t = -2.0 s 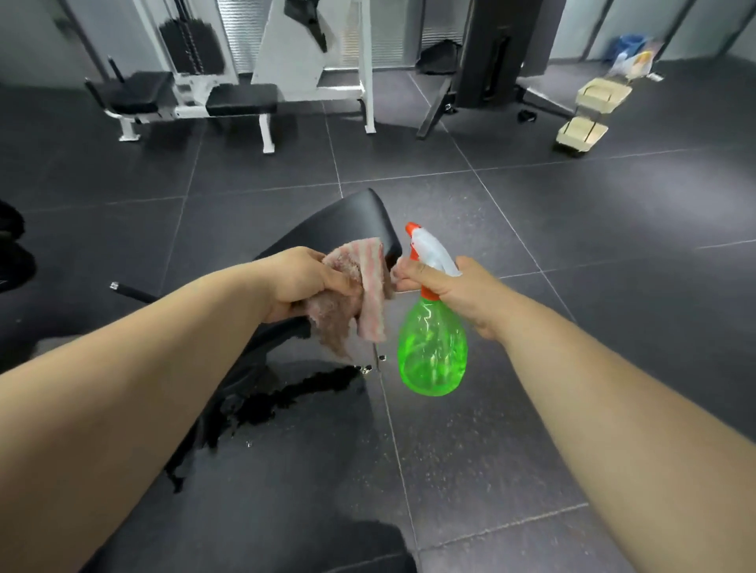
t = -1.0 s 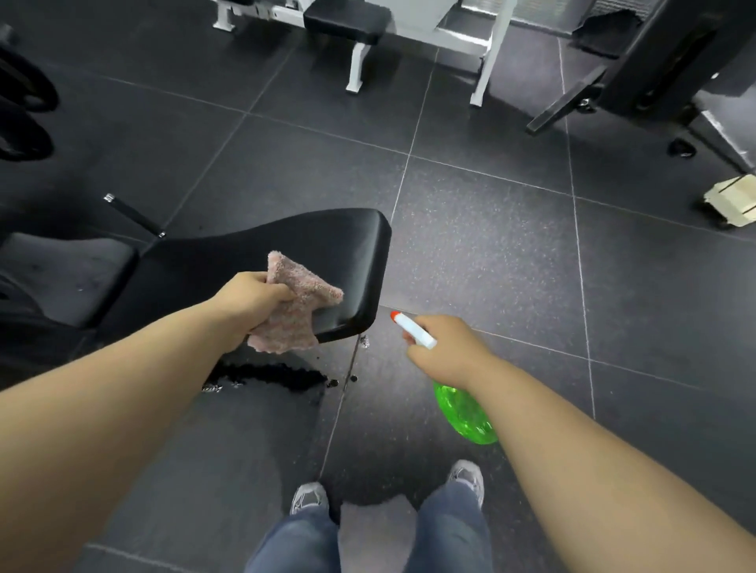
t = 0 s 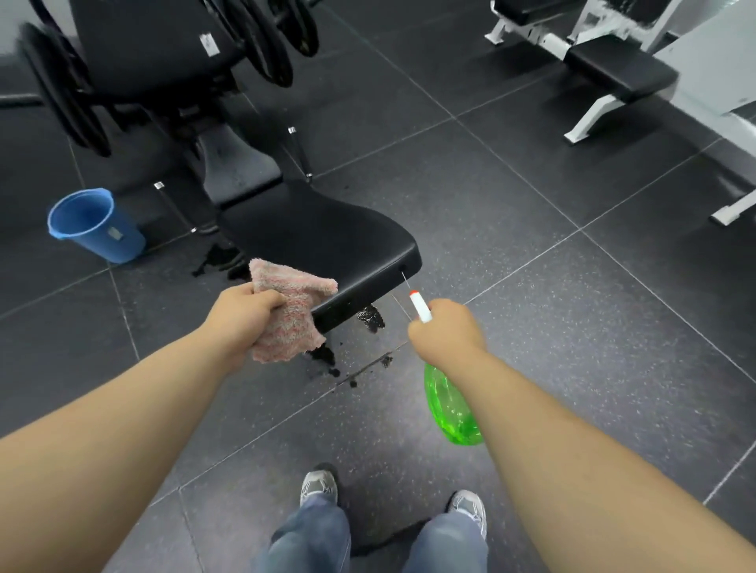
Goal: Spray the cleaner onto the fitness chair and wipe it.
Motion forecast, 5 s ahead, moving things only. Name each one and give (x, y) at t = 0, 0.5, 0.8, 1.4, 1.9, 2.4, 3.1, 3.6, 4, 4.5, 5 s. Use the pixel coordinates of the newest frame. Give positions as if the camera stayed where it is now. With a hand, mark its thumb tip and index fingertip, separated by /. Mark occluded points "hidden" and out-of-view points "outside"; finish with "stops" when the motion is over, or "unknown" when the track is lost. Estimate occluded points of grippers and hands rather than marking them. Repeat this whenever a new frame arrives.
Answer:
green spray bottle: (446, 392) (475, 391) (442, 413) (399, 410) (400, 411) (438, 414) hidden hidden hidden hidden hidden
pink striped cloth: (288, 310) (355, 405) (355, 417) (368, 419) (379, 406) (421, 306) (409, 269) (417, 256) (412, 239) (412, 238) (398, 267)
left hand: (281, 297)/(288, 296) (345, 401)/(352, 391) (347, 413)/(353, 407) (363, 419)/(368, 418) (373, 406)/(380, 405) (400, 308)/(404, 294) (366, 271)/(357, 258) (382, 267)/(364, 261) (386, 267)/(369, 256) (388, 269)/(369, 256) (381, 265)/(373, 253)
right hand: (424, 322)/(426, 329) (434, 359)/(444, 358) (423, 402)/(429, 393) (393, 409)/(392, 404) (397, 410)/(398, 387) (421, 304)/(420, 296) (398, 282)/(393, 276) (418, 261)/(413, 251) (404, 235)/(403, 238) (408, 232)/(406, 237) (408, 263)/(395, 252)

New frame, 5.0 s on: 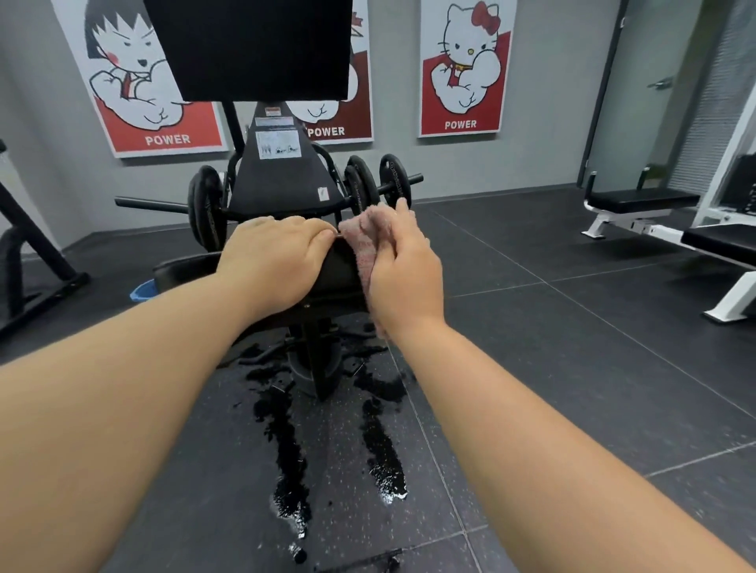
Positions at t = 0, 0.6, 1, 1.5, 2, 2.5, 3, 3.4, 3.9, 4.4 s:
pink striped cloth: (364, 248) (240, 263) (270, 254) (305, 251) (336, 299) (205, 262) (182, 278) (195, 276) (159, 270) (146, 285)
left hand: (327, 224)/(333, 229) (185, 248)/(214, 248) (181, 248)/(213, 247) (175, 244)/(211, 249) (197, 260)/(207, 227) (178, 243)/(186, 221) (166, 287)/(184, 264) (196, 292)/(188, 258) (148, 258)/(169, 259) (150, 290)/(153, 267)
right hand: (380, 240)/(360, 217) (244, 268)/(235, 244) (274, 257)/(268, 233) (317, 270)/(294, 247) (332, 264)/(338, 252) (324, 191)/(304, 210) (323, 222)/(324, 246) (323, 222)/(323, 245) (228, 231)/(244, 264) (233, 233)/(247, 258)

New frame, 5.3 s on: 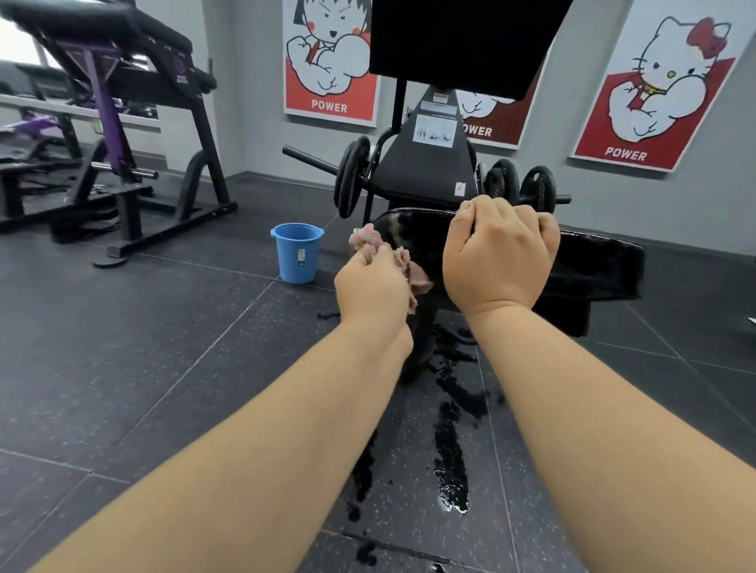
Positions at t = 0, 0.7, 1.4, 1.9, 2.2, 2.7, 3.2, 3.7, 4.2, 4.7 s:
pink striped cloth: (395, 260) (377, 275) (363, 293) (377, 285) (381, 284) (417, 288) (413, 281) (442, 281) (555, 296) (617, 289)
left hand: (383, 247)/(399, 243) (364, 253)/(381, 259) (357, 282)/(363, 270) (377, 282)/(375, 266) (375, 276)/(377, 264) (415, 289)/(410, 267) (364, 243)/(399, 201) (397, 242)/(417, 209) (390, 227)/(421, 200) (387, 237)/(425, 199)
right hand: (482, 204)/(470, 232) (479, 205)/(470, 227) (476, 206)/(470, 226) (477, 211)/(468, 227) (477, 207)/(470, 228) (512, 250)/(476, 244) (403, 286)/(402, 274) (439, 273)/(446, 259) (525, 296)/(535, 281) (611, 302)/(595, 307)

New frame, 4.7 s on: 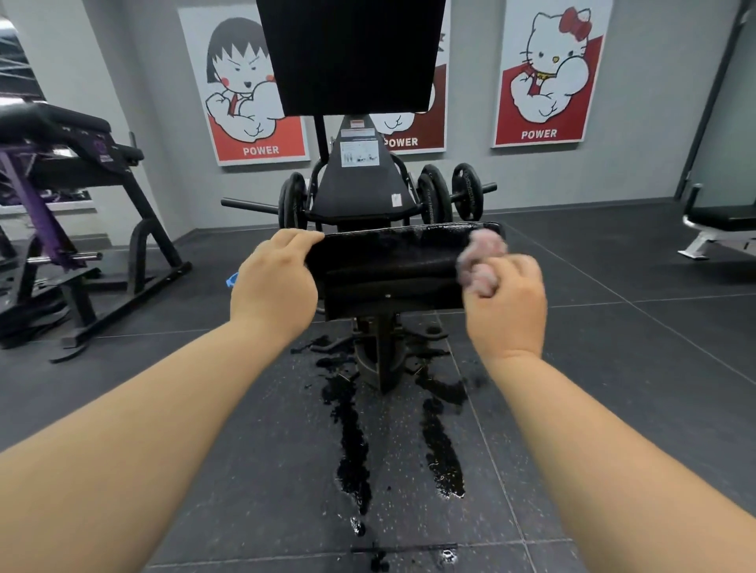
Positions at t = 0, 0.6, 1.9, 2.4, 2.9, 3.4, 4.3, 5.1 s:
pink striped cloth: (481, 261) (499, 281) (484, 302) (513, 288) (496, 283) (512, 227) (451, 359) (433, 475)
left hand: (289, 266)/(315, 227) (363, 242)/(380, 218) (453, 255)/(460, 213) (454, 255)/(462, 210) (454, 255)/(462, 209) (454, 256)/(461, 210) (432, 358)/(433, 353) (412, 465)/(407, 449)
right hand: (479, 272)/(471, 279) (489, 275)/(496, 272) (480, 300)/(473, 277) (495, 283)/(503, 280) (493, 287)/(495, 269) (517, 229)/(520, 225) (461, 350)/(449, 344) (457, 462)/(460, 449)

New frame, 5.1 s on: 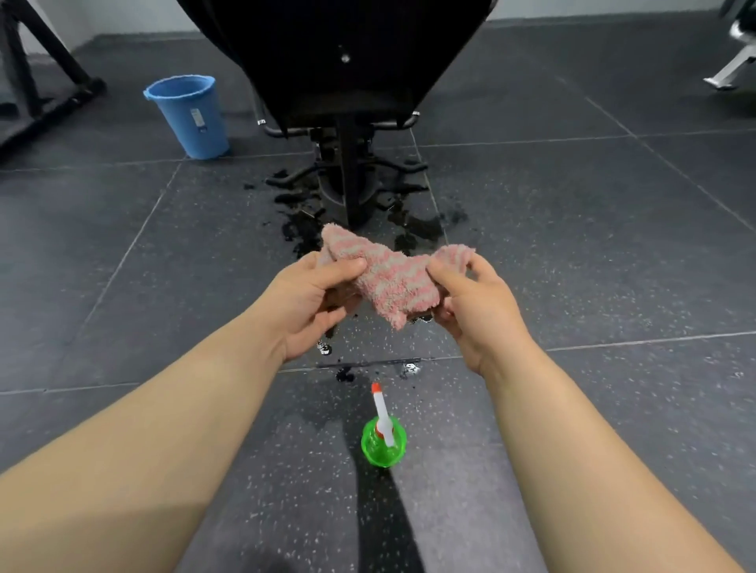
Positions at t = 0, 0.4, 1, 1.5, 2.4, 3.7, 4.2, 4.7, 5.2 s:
green spray bottle: (384, 435) (384, 435) (384, 435) (384, 435) (384, 435) (529, 257) hidden hidden outside
pink striped cloth: (396, 278) (404, 342) (435, 354) (388, 337) (406, 373) (428, 177) hidden hidden outside
left hand: (368, 264)/(365, 251) (394, 313)/(408, 327) (417, 298)/(426, 307) (349, 290)/(353, 288) (395, 334)/(392, 358) (416, 163)/(432, 158) unknown
right hand: (428, 261)/(432, 248) (394, 321)/(398, 313) (440, 350)/(463, 336) (442, 362)/(458, 370) (437, 347)/(428, 345) (488, 187)/(505, 189) outside outside outside

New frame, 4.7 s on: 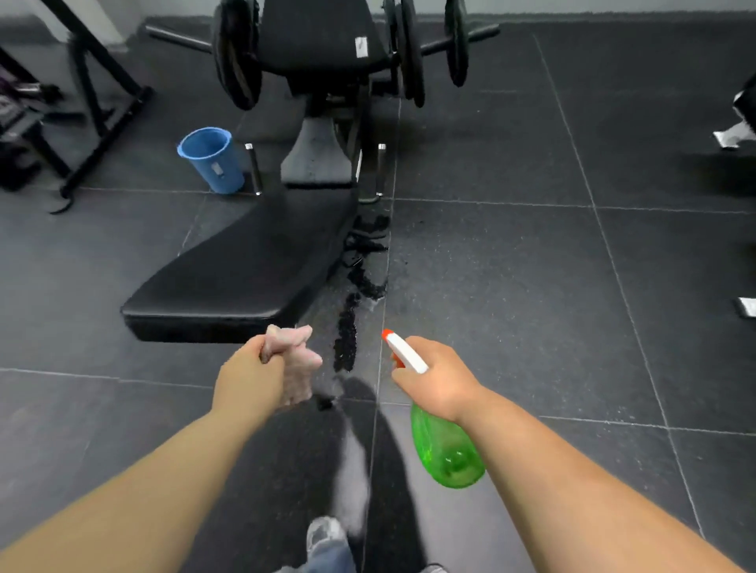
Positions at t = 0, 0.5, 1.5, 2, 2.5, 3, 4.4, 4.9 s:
green spray bottle: (442, 428) (411, 341) (410, 318) (426, 279) (446, 220) (464, 193) (415, 221) (406, 244)
pink striped cloth: (293, 362) (314, 323) (318, 358) (344, 331) (384, 272) (399, 230) (391, 240) (387, 255)
left hand: (282, 350)/(300, 352) (303, 311)/(313, 318) (292, 361)/(306, 355) (335, 340)/(338, 330) (375, 279)/(377, 272) (388, 232)/(393, 229) (387, 241)/(390, 237) (382, 256)/(383, 253)
right hand: (398, 372)/(400, 370) (368, 317)/(373, 315) (350, 314)/(361, 311) (372, 285)/(377, 279) (398, 232)/(402, 228) (418, 194)/(419, 194) (390, 218)/(393, 215) (392, 246)/(388, 242)

